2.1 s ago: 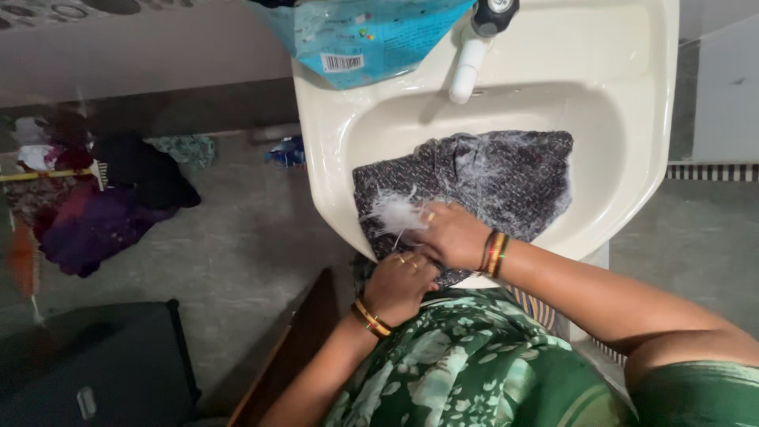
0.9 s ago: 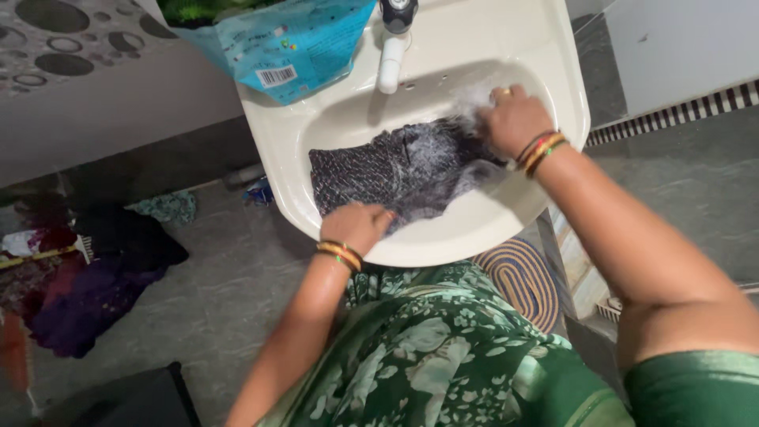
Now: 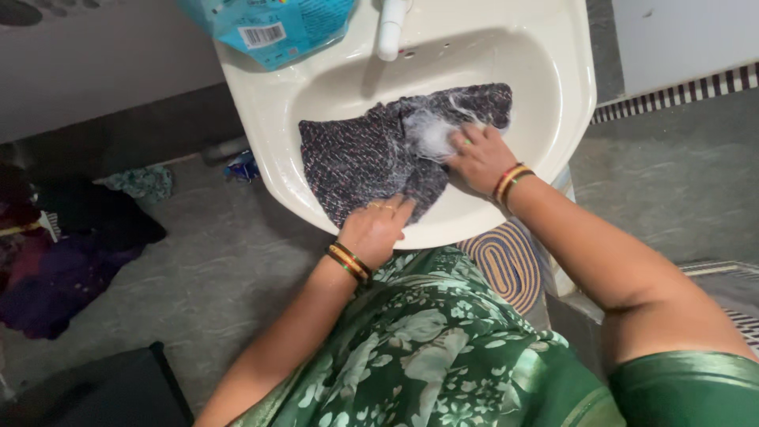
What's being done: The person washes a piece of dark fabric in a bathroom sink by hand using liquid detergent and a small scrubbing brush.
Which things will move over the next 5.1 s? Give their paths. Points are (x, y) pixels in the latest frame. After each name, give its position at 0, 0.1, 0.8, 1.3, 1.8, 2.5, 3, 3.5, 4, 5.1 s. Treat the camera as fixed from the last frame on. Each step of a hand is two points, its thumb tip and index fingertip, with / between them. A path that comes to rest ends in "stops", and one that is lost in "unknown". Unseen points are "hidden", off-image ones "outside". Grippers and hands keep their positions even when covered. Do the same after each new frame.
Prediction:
dark speckled fabric: (397, 152) (398, 150) (401, 149) (408, 165) (408, 152) (403, 161) (414, 148) stops
white and yellow scrubbing brush: (441, 139) (438, 137) (437, 143) (453, 140) (440, 162) (412, 169) (370, 182) (357, 149) (381, 117) (365, 172)
left hand: (404, 235)/(408, 201) (398, 218)/(401, 195) (413, 205)/(410, 206) (379, 204)/(371, 191) (369, 208)/(363, 204) (354, 216)/(349, 213) (386, 236)/(375, 228) (385, 234)/(372, 231) (384, 232)/(372, 227) (374, 225)/(362, 207)
right hand: (455, 166)/(451, 158) (459, 172)/(460, 163) (456, 176)/(448, 162) (449, 192)/(447, 179) (429, 184)/(432, 180) (407, 195)/(403, 182) (382, 204)/(362, 195) (356, 173)/(342, 153) (361, 144)/(356, 112) (375, 199)/(367, 172)

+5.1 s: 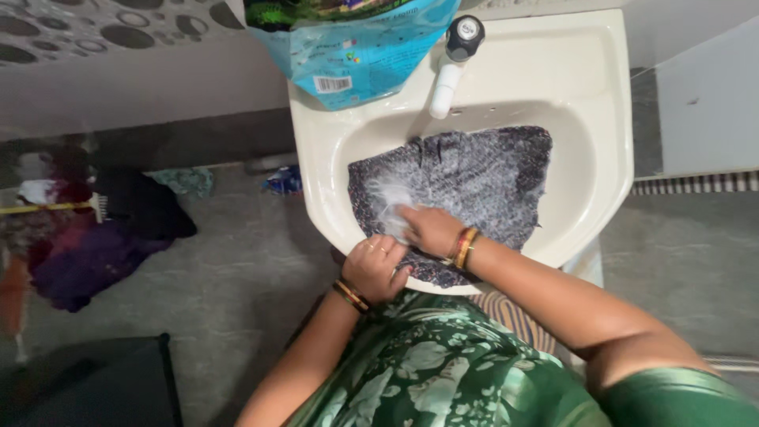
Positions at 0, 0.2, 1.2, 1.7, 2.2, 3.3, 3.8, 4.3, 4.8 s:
white and yellow scrubbing brush: (400, 210) (425, 227) (385, 224) (515, 185) (511, 171) (473, 143) (463, 170) (516, 172) (525, 180)
left hand: (408, 263)/(399, 244) (383, 239)/(368, 206) (369, 245)/(369, 229) (373, 242)/(369, 229) (409, 250)/(396, 236) (405, 248)/(396, 251) stops
right hand: (405, 236)/(402, 211) (426, 242)/(428, 211) (385, 238)/(379, 204) (512, 179)/(516, 159) (507, 174)/(498, 149) (473, 160)/(464, 142) (463, 189)/(455, 176) (495, 194)/(505, 186) (512, 199)/(514, 191)

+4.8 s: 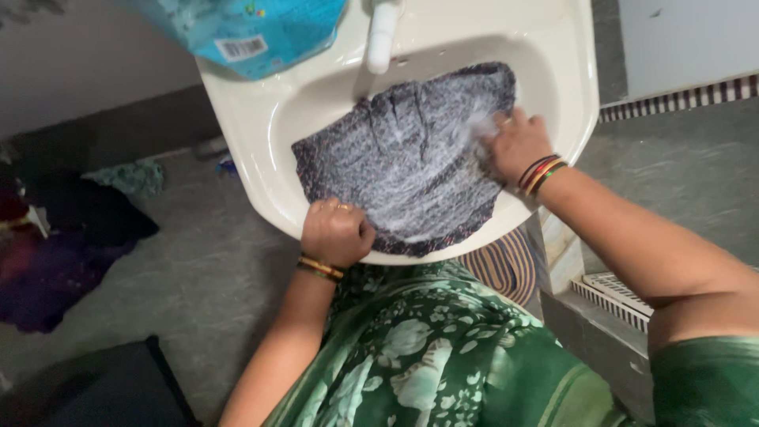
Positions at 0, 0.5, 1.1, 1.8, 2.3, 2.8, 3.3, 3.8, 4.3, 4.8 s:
white and yellow scrubbing brush: (490, 133) (391, 224) (380, 213) (368, 203) (384, 167) (344, 204) (359, 210) (356, 210) (327, 183) (344, 216)
left hand: (365, 222)/(358, 228) (353, 210)/(351, 206) (358, 205)/(351, 189) (343, 216)/(342, 204) (396, 270)/(389, 235) (399, 273)/(384, 231) (401, 270)/(383, 235) (401, 272)/(382, 240) (391, 255)/(363, 215) (317, 208)/(319, 208)
right hand: (478, 155)/(480, 146) (407, 243)/(384, 220) (385, 232)/(369, 227) (356, 238)/(342, 217) (393, 190)/(381, 175) (360, 221)/(333, 196) (365, 218)/(344, 196) (367, 215)/(350, 193) (341, 204)/(322, 176) (354, 216)/(337, 206)

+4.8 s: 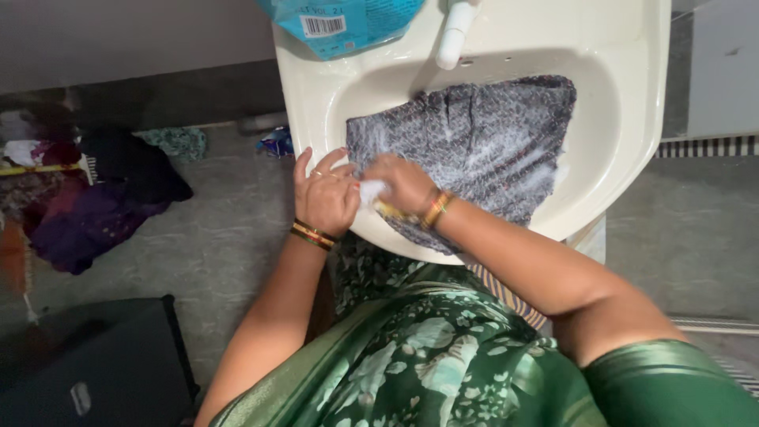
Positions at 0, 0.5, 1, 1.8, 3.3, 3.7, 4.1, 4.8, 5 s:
dark speckled fabric: (463, 159) (461, 154) (458, 154) (457, 152) (447, 158) (452, 156) stops
white and yellow scrubbing brush: (377, 196) (387, 203) (425, 169) (412, 193) (502, 142) (398, 172) (500, 106) (370, 144) (407, 119)
left hand: (355, 181)/(356, 182) (355, 176)/(355, 178) (365, 182)/(363, 182) (388, 202)/(381, 196) (379, 201)/(371, 201) stops
right hand: (387, 198)/(372, 184) (402, 207)/(381, 194) (429, 184)/(416, 158) (418, 204)/(411, 182) (506, 159)/(494, 147) (408, 188)/(396, 175) (489, 126)/(487, 104) (380, 159)/(372, 137) (400, 126)/(399, 110)

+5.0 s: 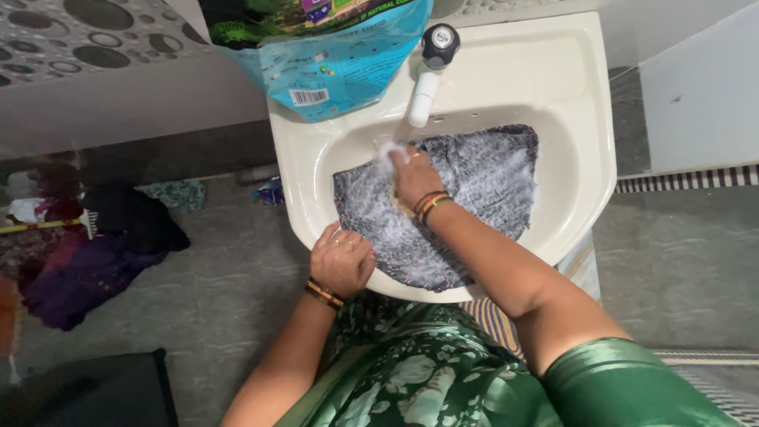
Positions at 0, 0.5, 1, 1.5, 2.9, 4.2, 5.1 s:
white and yellow scrubbing brush: (395, 172) (359, 186) (342, 193) (355, 189) (394, 237) (394, 230) (403, 204)
right hand: (389, 178)/(388, 164) (356, 188)/(354, 167) (343, 206)/(337, 182) (355, 197)/(356, 185) (407, 246)/(404, 231) (407, 247)/(396, 229) (409, 220)/(398, 203)

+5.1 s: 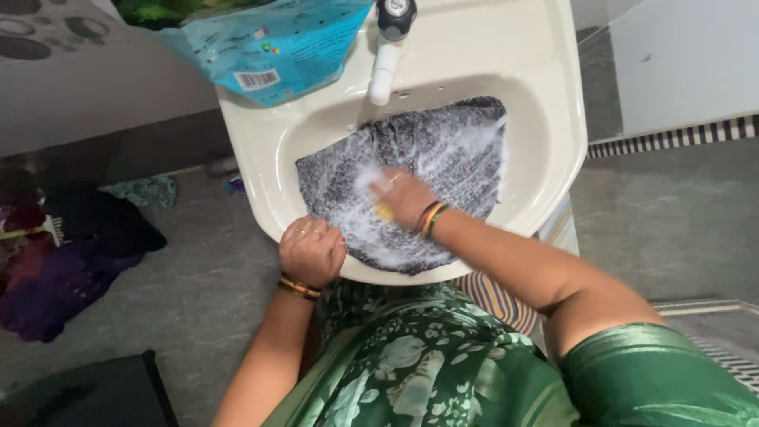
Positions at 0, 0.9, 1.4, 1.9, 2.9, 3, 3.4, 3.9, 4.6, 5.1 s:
dark speckled fabric: (406, 186) (415, 186) (433, 135) (421, 181) (408, 174) (407, 173) (403, 177) (402, 177) (400, 175) (411, 170)
white and yellow scrubbing brush: (377, 189) (458, 133) (516, 115) (493, 171) (377, 181) (346, 194) (421, 143) (464, 142) (371, 195) (350, 178)
left hand: (343, 240)/(336, 239) (340, 167)/(337, 159) (386, 166)/(396, 157) (371, 249)/(382, 239) (389, 260)/(374, 254) (389, 260)/(374, 254) (388, 259)/(375, 254) (383, 255)/(369, 254) (381, 251)/(369, 251) (384, 254)/(371, 257)
right hand: (385, 204)/(372, 187) (465, 139)/(464, 109) (518, 121)/(536, 100) (497, 167)/(486, 149) (382, 187)/(376, 177) (361, 206)/(348, 194) (412, 169)/(412, 145) (463, 162)/(462, 152) (394, 208)/(374, 201) (351, 207)/(342, 189)

